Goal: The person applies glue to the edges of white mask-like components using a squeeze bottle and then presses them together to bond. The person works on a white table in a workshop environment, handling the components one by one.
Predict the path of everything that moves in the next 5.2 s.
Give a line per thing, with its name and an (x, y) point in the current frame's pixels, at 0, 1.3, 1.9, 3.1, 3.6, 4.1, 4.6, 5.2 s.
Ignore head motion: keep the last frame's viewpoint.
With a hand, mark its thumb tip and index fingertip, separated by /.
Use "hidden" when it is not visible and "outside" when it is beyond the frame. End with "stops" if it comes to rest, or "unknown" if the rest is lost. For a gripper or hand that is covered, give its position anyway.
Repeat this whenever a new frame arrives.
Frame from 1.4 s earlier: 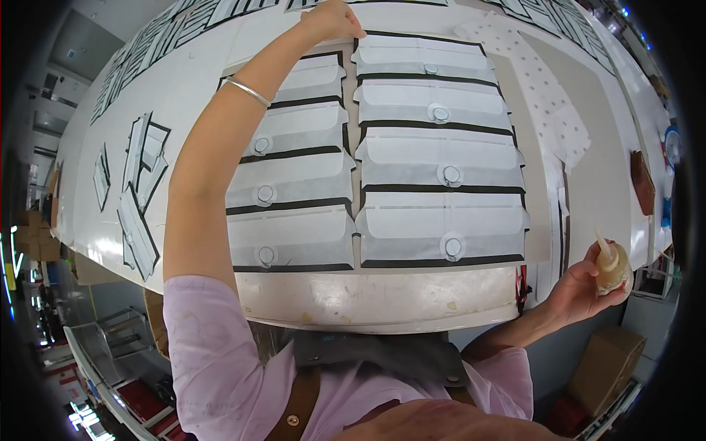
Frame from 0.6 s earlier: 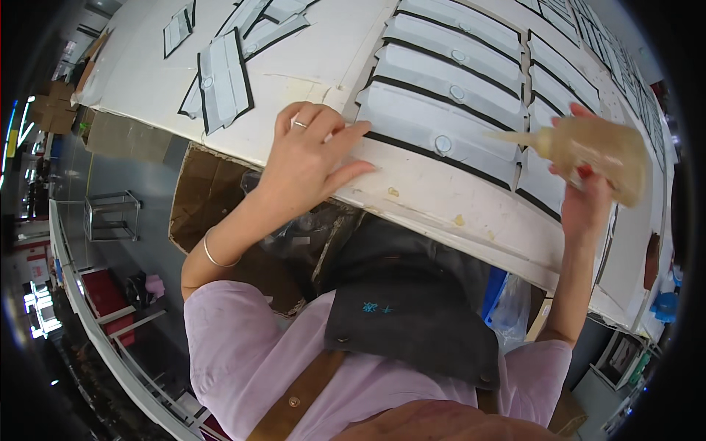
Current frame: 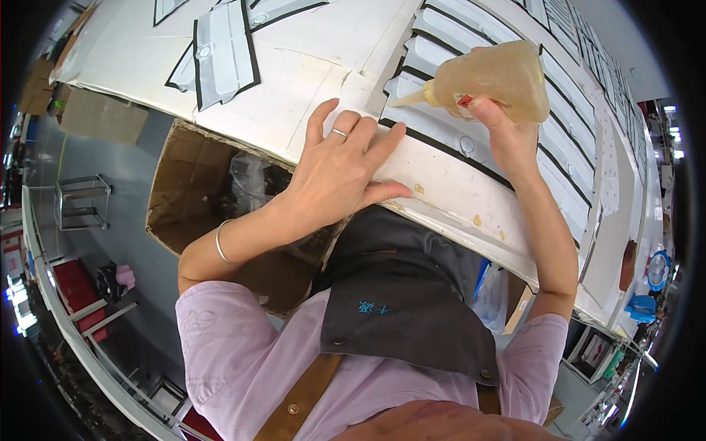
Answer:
translucent glue squeeze bottle: (491, 83) (510, 33) (492, 41) (490, 5) (496, 8) outside outside outside
left hand: (401, 194)/(404, 127) (432, 134)/(415, 78) (432, 140)/(409, 81) (443, 89)/(425, 39) (444, 90)/(425, 39) (448, 58)/(430, 16) stops
right hand: (462, 103)/(468, 63) (507, 32)/(497, 17) (469, 48)/(476, 28) (480, 2)/outside (491, 9)/outside outside outside outside

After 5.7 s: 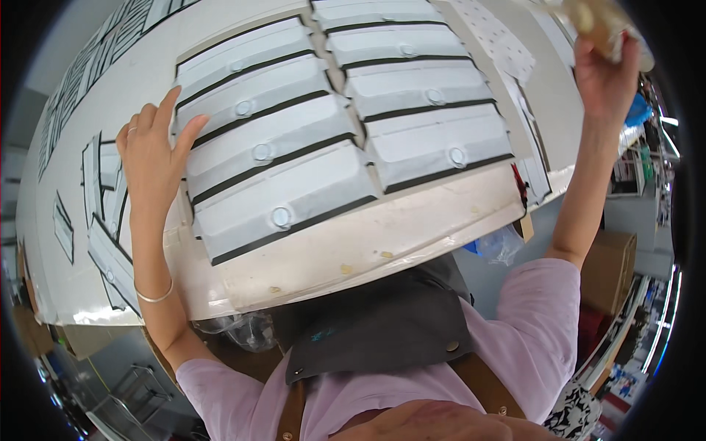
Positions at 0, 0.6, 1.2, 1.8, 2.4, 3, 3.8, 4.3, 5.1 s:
translucent glue squeeze bottle: (607, 29) (566, 104) (560, 114) (603, 82) (531, 57) (547, 50) (507, 25) (511, 27) outside
left hand: (200, 120)/(180, 93) (483, 196)/(491, 144) (481, 199)/(487, 148) (479, 200)/(488, 149) (477, 144)/(469, 97) (475, 147)/(469, 98) (460, 90)/(441, 55) (457, 91)/(440, 55) (444, 46)/(418, 23)
right hand: (616, 71)/(600, 44) (562, 107)/(548, 88) (558, 120)/(540, 99) (595, 77)/(586, 57) (531, 54)/(517, 42) (548, 45)/(538, 28) (505, 20)/(495, 11) (509, 22)/(500, 10) outside

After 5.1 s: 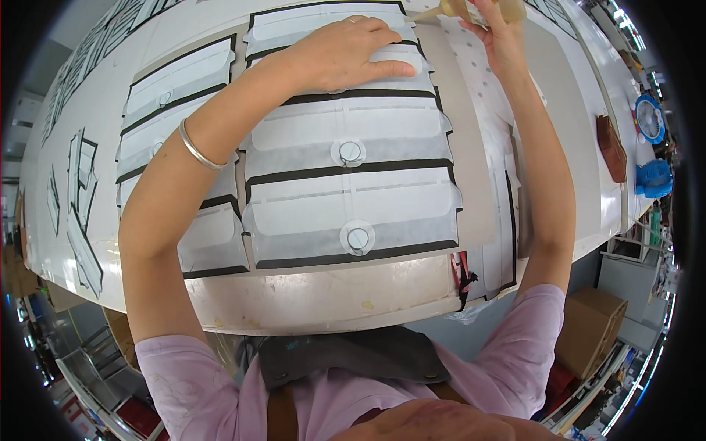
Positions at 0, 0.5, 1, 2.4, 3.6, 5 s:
translucent glue squeeze bottle: (483, 8) (491, 13) hidden (584, 209) stops
small white strip: hidden hidden hidden (464, 204) (273, 206) hidden
left hand: (410, 75)/(392, 40) (408, 76)/(390, 38) (404, 79)/(410, 40) (451, 226)/(452, 198) (254, 277)/(249, 274) (248, 303)/(240, 252)
right hand: outside (484, 3)/outside (598, 86)/(622, 51) (480, 217)/(476, 209) (277, 209)/(286, 202) (250, 223)/(262, 209)

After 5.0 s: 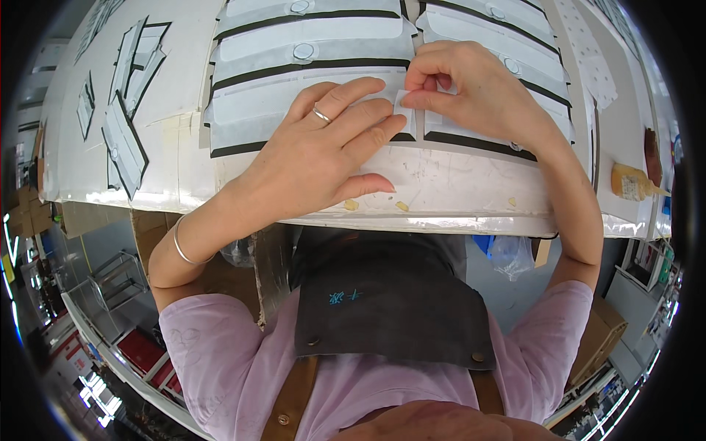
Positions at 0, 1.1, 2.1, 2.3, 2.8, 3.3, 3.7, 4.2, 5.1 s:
small white strip: hidden hidden (596, 101) (607, 104) (612, 100) (620, 99) (473, 43) (428, 33) (427, 32)
small white strip: hidden hidden hidden hidden hidden (593, 47) outside (406, 66) (401, 22)
left hand: (379, 190)/(399, 123) (387, 202)/(394, 120) (531, 138)/(543, 104) (572, 111)/(573, 85) (566, 87)/(563, 78) (587, 47)/(572, 38) (394, 5)/(378, 18) (391, 65)/(387, 63) (380, 23)/(377, 20)
right hand: (409, 98)/(420, 90) (569, 51)/(567, 45) (587, 101)/(592, 104) (594, 104)/(597, 105) (607, 100)/(605, 96) (613, 98)/(611, 95) (469, 48)/(485, 53) (422, 35)/(442, 37) (460, 42)/(431, 22)

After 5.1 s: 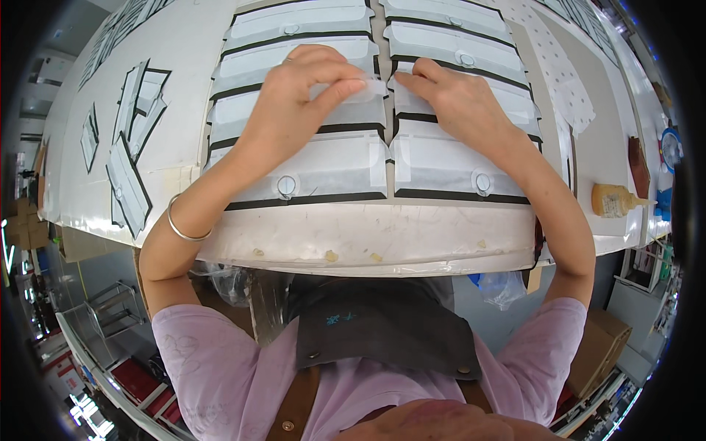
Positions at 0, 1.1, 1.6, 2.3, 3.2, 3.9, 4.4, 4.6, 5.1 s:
small white strip: (373, 88) (375, 65) (378, 104) stops
small white strip: hidden hidden hidden hidden (372, 51) (395, 37) stops
left hand: (355, 89)/(352, 85) (364, 72)/(370, 86) (333, 138)/(334, 136) (343, 149)/(340, 146) (368, 70)/(374, 71) (369, 134)/(372, 93) (391, 81)/(388, 49) (395, 79)/(391, 44) (397, 79)/(391, 46)
right hand: (433, 95)/(405, 78) (379, 65)/(380, 70) (386, 97)/(394, 90) (380, 87)/(386, 78) (417, 60)/(395, 40) (393, 31)/(402, 38) (392, 33)/(399, 38) (392, 33)/(399, 38) (409, 34)/(403, 28)

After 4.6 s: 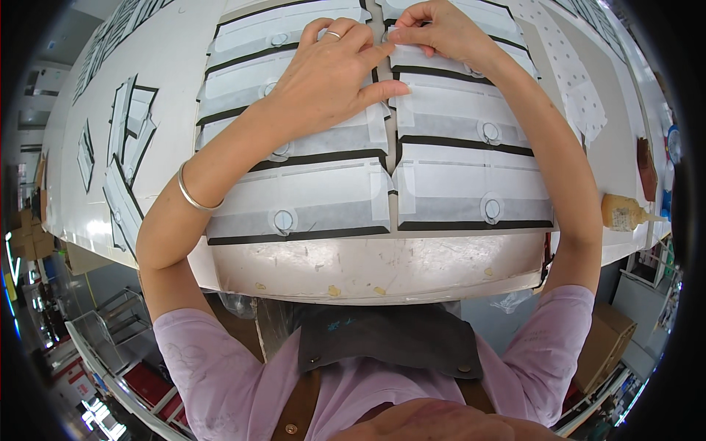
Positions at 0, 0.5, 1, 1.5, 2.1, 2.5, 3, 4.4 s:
left hand: (396, 92)/(391, 51) (398, 91)/(390, 52) (386, 55)/(382, 34) (369, 84)/(367, 80) (373, 87)/(367, 89) (369, 89)/(364, 88) (375, 89)/(371, 88) (376, 84)/(372, 87)
right hand: (391, 36)/(400, 40) (410, 37)/(404, 30) (428, 49)/(397, 35) (455, 104)/(420, 84) (440, 120)/(416, 98) (434, 116)/(426, 106) (434, 114)/(411, 91) (443, 109)/(408, 89)

